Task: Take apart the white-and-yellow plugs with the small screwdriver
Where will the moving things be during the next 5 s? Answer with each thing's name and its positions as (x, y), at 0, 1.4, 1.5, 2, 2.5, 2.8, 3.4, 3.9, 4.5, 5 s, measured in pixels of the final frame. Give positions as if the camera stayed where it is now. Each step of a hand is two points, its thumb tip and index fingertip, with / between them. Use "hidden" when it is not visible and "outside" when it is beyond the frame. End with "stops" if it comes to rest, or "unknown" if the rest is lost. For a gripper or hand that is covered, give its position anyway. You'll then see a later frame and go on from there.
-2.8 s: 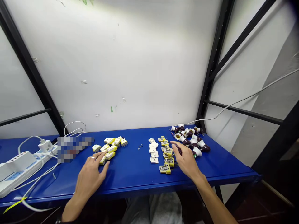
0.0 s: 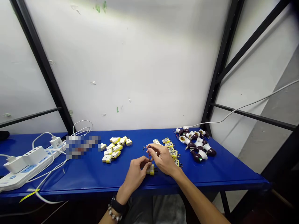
small dark red screwdriver: (154, 155) (154, 153) (155, 154) (158, 152) (155, 156) (152, 155) (154, 154) (160, 152) (160, 175) (167, 168)
white-and-yellow plug: (150, 169) (150, 170) (150, 170) (150, 169) (150, 169) (150, 170) (150, 170) (150, 169) (150, 170) (159, 164)
left hand: (151, 163)/(153, 166) (150, 163)/(152, 161) (150, 164)/(152, 158) (150, 172)/(151, 164) (149, 172)/(151, 167) (149, 163)/(152, 168) (152, 163)/(151, 164) (147, 164)/(150, 165) (146, 163)/(147, 155) (146, 159)/(148, 154)
right hand: (149, 148)/(146, 152) (148, 149)/(146, 147) (150, 148)/(147, 147) (155, 144)/(152, 145) (151, 151)/(147, 150) (148, 153)/(141, 147) (148, 150)/(145, 148) (157, 144)/(154, 144) (155, 179)/(153, 164) (161, 170)/(160, 162)

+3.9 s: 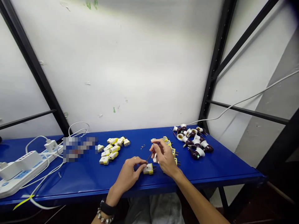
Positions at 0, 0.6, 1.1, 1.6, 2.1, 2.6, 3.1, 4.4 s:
small dark red screwdriver: (157, 151) (159, 174) (166, 167) (178, 160) (175, 156) (159, 155) (151, 154) (151, 151)
white-and-yellow plug: (148, 169) (148, 169) (157, 162) (170, 159) stops
white-and-yellow plug: (114, 156) (114, 156) (114, 156) (114, 156) (115, 156) (148, 169) stops
white plug cover: hidden hidden (145, 156) (158, 157) stops
left hand: (145, 164)/(148, 165) (144, 163)/(145, 154) (144, 158)/(146, 153) (142, 157)/(144, 150) (116, 156)/(116, 154) (148, 172)/(150, 164) (149, 167)/(152, 163) (150, 162)/(151, 163)
right hand: (155, 143)/(152, 143) (154, 178)/(151, 163) (159, 168)/(158, 161) (172, 159)/(171, 154) (169, 152)/(165, 150) (154, 150)/(152, 153) (146, 152)/(144, 155) (145, 149)/(142, 146)

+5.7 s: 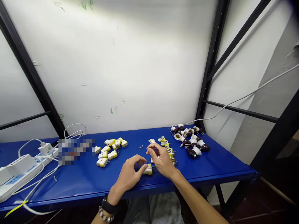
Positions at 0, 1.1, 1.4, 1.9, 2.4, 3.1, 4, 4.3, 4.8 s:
small dark red screwdriver: (154, 152) (151, 152) (150, 152) (167, 143) (156, 174) hidden (171, 139) (152, 152) (144, 154)
white-and-yellow plug: (148, 169) (148, 169) (148, 170) (147, 169) (148, 169) (164, 148) (164, 144) stops
white-and-yellow plug: (102, 162) (102, 162) (102, 162) (102, 162) (102, 162) (102, 162) (112, 168) (139, 170) (142, 169)
white plug cover: hidden hidden hidden hidden hidden (154, 152) (146, 155) stops
left hand: (147, 164)/(147, 164) (149, 161)/(151, 162) (150, 162)/(149, 160) (142, 158)/(145, 159) (146, 174)/(149, 164) (152, 151)/(155, 149) (112, 171)/(115, 163) (138, 174)/(141, 166) (141, 171)/(144, 164)
right hand: (149, 148)/(147, 151) (145, 149)/(142, 149) (144, 150)/(141, 150) (165, 137)/(162, 139) (152, 179)/(150, 168) (161, 152)/(163, 146) (166, 134)/(163, 138) (147, 147)/(146, 156) (140, 152)/(140, 159)

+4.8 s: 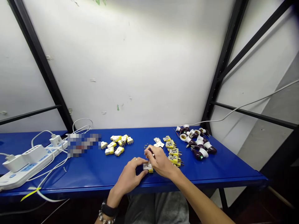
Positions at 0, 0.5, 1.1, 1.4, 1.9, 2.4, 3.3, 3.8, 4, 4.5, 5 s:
small dark red screwdriver: (151, 153) (151, 151) (151, 154) (152, 153) (152, 153) (152, 153) (168, 147) (157, 170) (154, 176) (160, 163) (166, 150)
white-and-yellow plug: (148, 167) (148, 167) (149, 167) (149, 168) (149, 169) (148, 169) (148, 167) (148, 167) (147, 174) (172, 136) (171, 140)
left hand: (146, 170)/(150, 163) (148, 161)/(152, 162) (149, 160)/(152, 160) (150, 161)/(151, 162) (150, 161)/(151, 157) (149, 161)/(151, 161) (142, 151)/(144, 147) (147, 172)/(148, 163) (146, 176)/(150, 170) (155, 154)/(157, 149) (116, 156)/(116, 149)
right hand: (146, 150)/(146, 158) (144, 150)/(145, 149) (148, 144)/(143, 147) (145, 146)/(143, 145) (146, 147)/(143, 144) (144, 150)/(142, 143) (166, 143)/(163, 142) (155, 171)/(151, 165) (150, 182)/(149, 170) (173, 139)/(174, 135) (173, 132)/(170, 134)

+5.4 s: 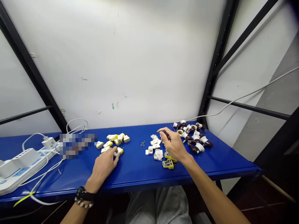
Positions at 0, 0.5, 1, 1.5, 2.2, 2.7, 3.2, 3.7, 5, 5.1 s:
small dark red screwdriver: (166, 135) (159, 140) (151, 145) (148, 146) (146, 146) (143, 148) (142, 147) (143, 147) (144, 144) (144, 144)
white-and-yellow plug: (119, 151) (138, 161) (141, 161) (143, 161) stops
left hand: (118, 154)/(117, 153) (132, 161)/(140, 158) (134, 162)/(141, 160) (140, 164)/(144, 159) (142, 155)/(147, 156) (142, 154)/(145, 156) (143, 153)/(143, 156) (144, 153)/(145, 155) (144, 151)/(145, 154) (144, 152)/(142, 154)
right hand: (160, 133)/(155, 134) (106, 212)/(96, 201) (145, 140)/(141, 142) (145, 140)/(143, 144) (137, 144)/(138, 143) (139, 140)/(138, 143) (138, 139)/(136, 143) (137, 139)/(136, 142) (139, 141)/(136, 138) (140, 141)/(138, 139)

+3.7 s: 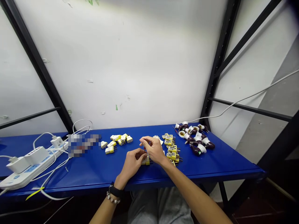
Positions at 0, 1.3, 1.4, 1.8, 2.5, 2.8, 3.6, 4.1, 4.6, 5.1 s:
small dark red screwdriver: (146, 147) (147, 144) (147, 144) (154, 144) (165, 146) (168, 150) (167, 155) stops
white plug cover: hidden hidden hidden hidden (143, 147) (140, 142) (132, 140) (138, 145) (137, 147) (139, 148)
left hand: (146, 154)/(148, 155) (146, 151)/(147, 155) (147, 152)/(145, 154) (145, 163)/(146, 156) (143, 147)/(144, 148) (142, 140)/(141, 144) (133, 138)/(131, 138) (139, 143)/(139, 143) (138, 148)/(139, 144) (139, 150)/(139, 146)
right hand: (140, 140)/(139, 143) (142, 141)/(139, 139) (143, 141)/(141, 140) (152, 137)/(150, 139) (162, 142)/(159, 144) (166, 145)/(161, 148) (160, 147)/(159, 150) (159, 148)/(158, 152) stops

